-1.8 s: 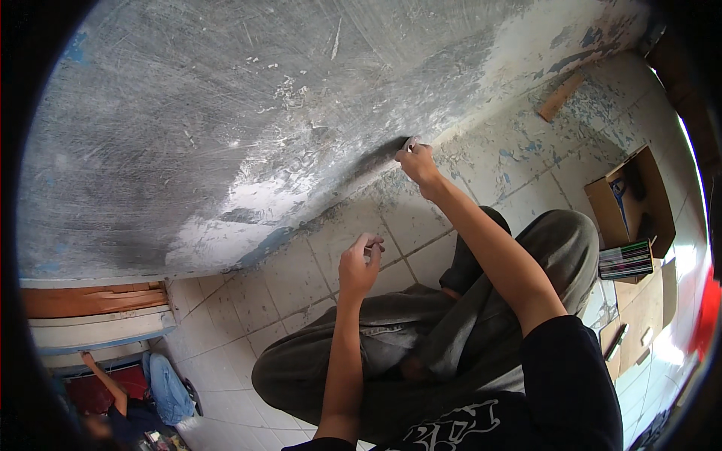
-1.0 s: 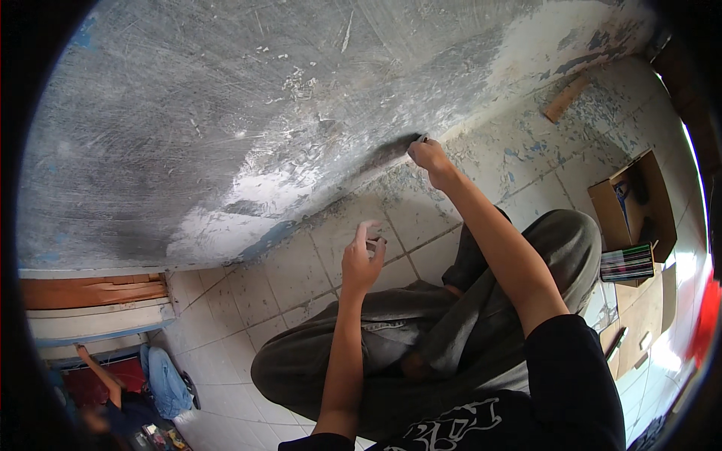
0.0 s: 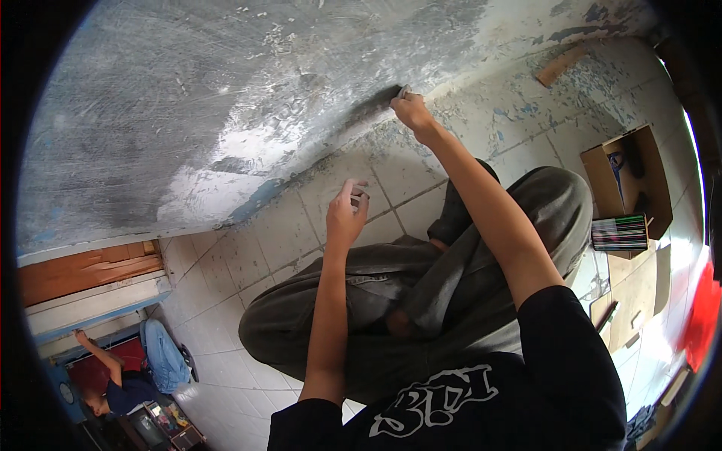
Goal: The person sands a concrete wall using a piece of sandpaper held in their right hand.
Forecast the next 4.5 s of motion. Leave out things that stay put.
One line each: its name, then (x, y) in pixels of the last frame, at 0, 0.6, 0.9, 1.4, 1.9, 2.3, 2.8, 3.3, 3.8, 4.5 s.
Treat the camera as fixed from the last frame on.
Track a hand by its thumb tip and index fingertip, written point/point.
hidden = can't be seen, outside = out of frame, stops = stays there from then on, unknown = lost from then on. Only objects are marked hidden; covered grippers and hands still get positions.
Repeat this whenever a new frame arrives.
folded piece of sandpaper: (402, 94) (401, 98) (403, 100) (400, 100) (389, 108) (400, 114) (389, 119) (398, 114) (393, 116) (382, 130)
left hand: (365, 196)/(364, 186) (364, 198)/(364, 188) (363, 196)/(363, 186) (366, 196)/(364, 185) (364, 197)/(363, 188) (371, 192)/(370, 185) (372, 191)/(373, 183) (377, 186)/(377, 178) (374, 187)/(374, 178) (383, 185)/(385, 179)
right hand: (392, 102)/(396, 108) (393, 109)/(396, 99) (397, 115)/(397, 105) (393, 113)/(395, 100) (385, 107)/(384, 112) (401, 98)/(395, 102) (387, 107)/(383, 110) (389, 110)/(385, 112) (388, 116)/(387, 118) (380, 122)/(371, 119)

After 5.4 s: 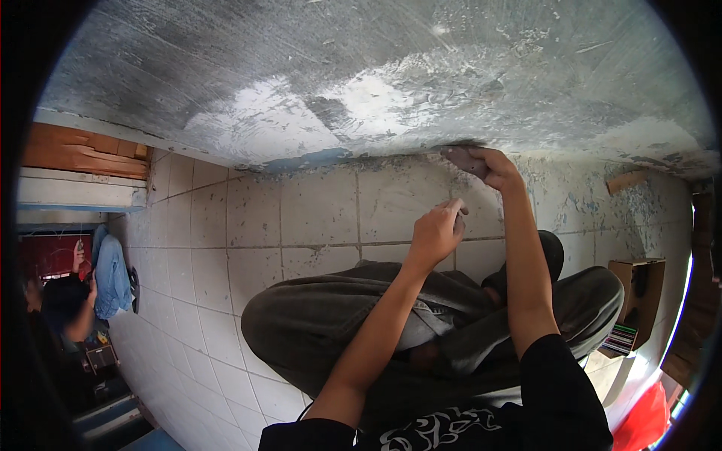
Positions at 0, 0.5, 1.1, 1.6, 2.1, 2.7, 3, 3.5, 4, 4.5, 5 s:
folded piece of sandpaper: (465, 160) (438, 162) (464, 161) (421, 161) (483, 158) (435, 161) (436, 161) (404, 173) (495, 178) (475, 197) (469, 194)
left hand: (458, 219)/(461, 211) (456, 220)/(458, 213) (457, 221)/(459, 214) (455, 220)/(457, 213) (455, 222)/(458, 213) (456, 222)/(460, 214) (457, 222)/(459, 215) (448, 220)/(452, 216) (442, 198)/(446, 193) (448, 197)/(442, 186) (453, 202)/(445, 182)
right hand: (467, 149)/(454, 149) (446, 149)/(434, 150) (469, 151)/(459, 149) (430, 149)/(421, 149) (490, 150)/(477, 147) (443, 151)/(436, 154) (444, 149)/(436, 154) (408, 168)/(401, 164) (500, 179)/(486, 167) (479, 198)/(466, 188) (476, 198)/(468, 190)

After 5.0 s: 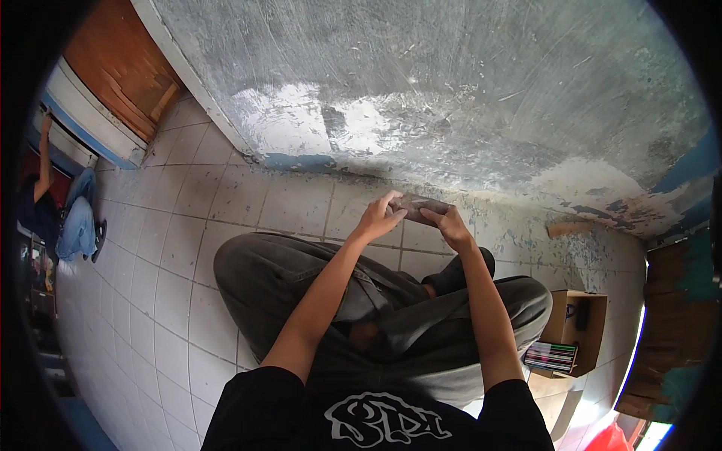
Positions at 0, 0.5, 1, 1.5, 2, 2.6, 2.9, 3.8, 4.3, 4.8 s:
folded piece of sandpaper: (419, 209) (414, 202) (407, 203) (410, 205) (408, 204) (413, 219) (410, 214) (410, 134) (351, 124) (439, 120)
left hand: (405, 213)/(402, 198) (404, 205)/(398, 191) (396, 207)/(392, 195) (399, 209)/(394, 198) (399, 210)/(395, 198) (407, 216)/(404, 205) (405, 214)/(400, 203) (406, 231)/(408, 226) (409, 252)/(412, 247) (404, 244)/(408, 239)
right hand: (423, 210)/(418, 207) (417, 208)/(418, 206) (420, 212)/(431, 190) (419, 217)/(428, 186) (418, 217)/(426, 190) (409, 231)/(413, 207) (410, 225)/(411, 216) (428, 162)/(408, 142) (371, 143)/(351, 121) (451, 154)/(433, 117)

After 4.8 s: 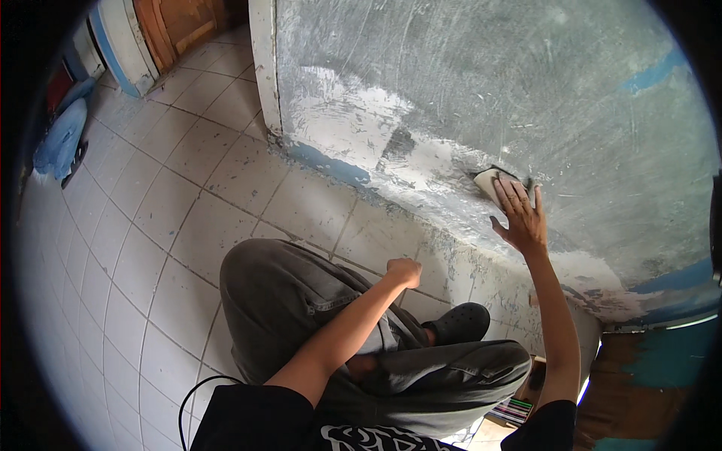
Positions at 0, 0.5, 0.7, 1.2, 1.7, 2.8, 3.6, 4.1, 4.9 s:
folded piece of sandpaper: (494, 184) (396, 140) (453, 168) (404, 140) (459, 231) (418, 234) (422, 143) (418, 129) (408, 143)
left hand: (409, 281)/(411, 276) (405, 278)/(407, 273) (408, 279)/(411, 274) (409, 280)/(413, 274) (410, 268)/(415, 263) (421, 240)/(420, 225) (426, 135)/(416, 124) (426, 136)/(416, 126) (422, 149)/(422, 156)
right hand: (490, 217)/(493, 180) (416, 179)/(401, 138) (473, 199)/(458, 166) (422, 169)/(408, 136) (466, 238)/(453, 220) (431, 245)/(408, 251) (416, 242)/(401, 246) (407, 248)/(398, 252) (416, 262)/(410, 262)

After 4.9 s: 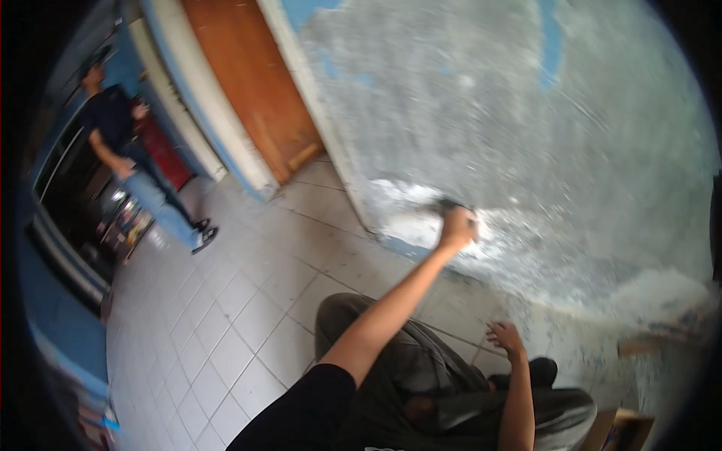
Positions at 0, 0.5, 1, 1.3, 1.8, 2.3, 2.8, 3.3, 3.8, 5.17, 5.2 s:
folded piece of sandpaper: (465, 220) (473, 215) (457, 228) (481, 213) (478, 221) (477, 230) (486, 313) (500, 314) stops
left hand: (477, 222)/(478, 228) (478, 221)/(479, 219) (466, 235)/(466, 238) (482, 214)/(485, 224) (482, 220)/(481, 227) (482, 229)/(478, 237) (483, 302)/(485, 305) (494, 306)/(496, 301) (492, 303)/(490, 293) (496, 307)/(499, 291) (495, 306)/(497, 292)
right hand: (494, 323)/(492, 326) (492, 331)/(491, 330) (482, 336)/(483, 336) (483, 338)/(484, 337) (483, 340)/(485, 337) (482, 341)/(484, 336) (512, 304)/(497, 310) (508, 314)/(511, 307) (509, 314)/(518, 305) (508, 306)/(515, 311) (507, 305)/(514, 309)

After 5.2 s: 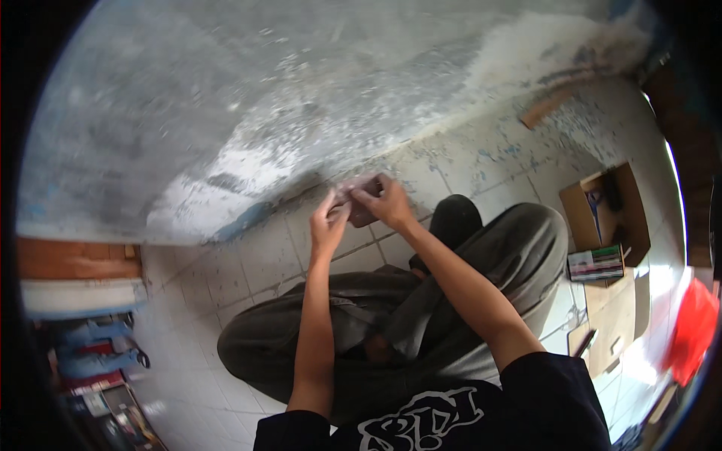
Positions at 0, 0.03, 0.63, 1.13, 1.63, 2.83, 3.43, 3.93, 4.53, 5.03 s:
folded piece of sandpaper: (361, 200) (362, 201) (340, 192) (476, 59) (482, 80) (485, 83) (484, 81) (478, 79) (474, 79) (492, 87)
left hand: (351, 203)/(341, 185) (348, 203)/(339, 187) (333, 211)/(326, 196) (334, 208)/(336, 204) (337, 210)/(338, 206) stops
right hand: (360, 192)/(375, 186) (357, 192)/(372, 187) (341, 200)/(342, 195) (477, 50)/(472, 56) (486, 57)/(469, 74) (485, 62)/(472, 70) (484, 59)/(476, 76) (486, 62)/(481, 77) (481, 60)/(476, 79) (492, 64)/(485, 77)

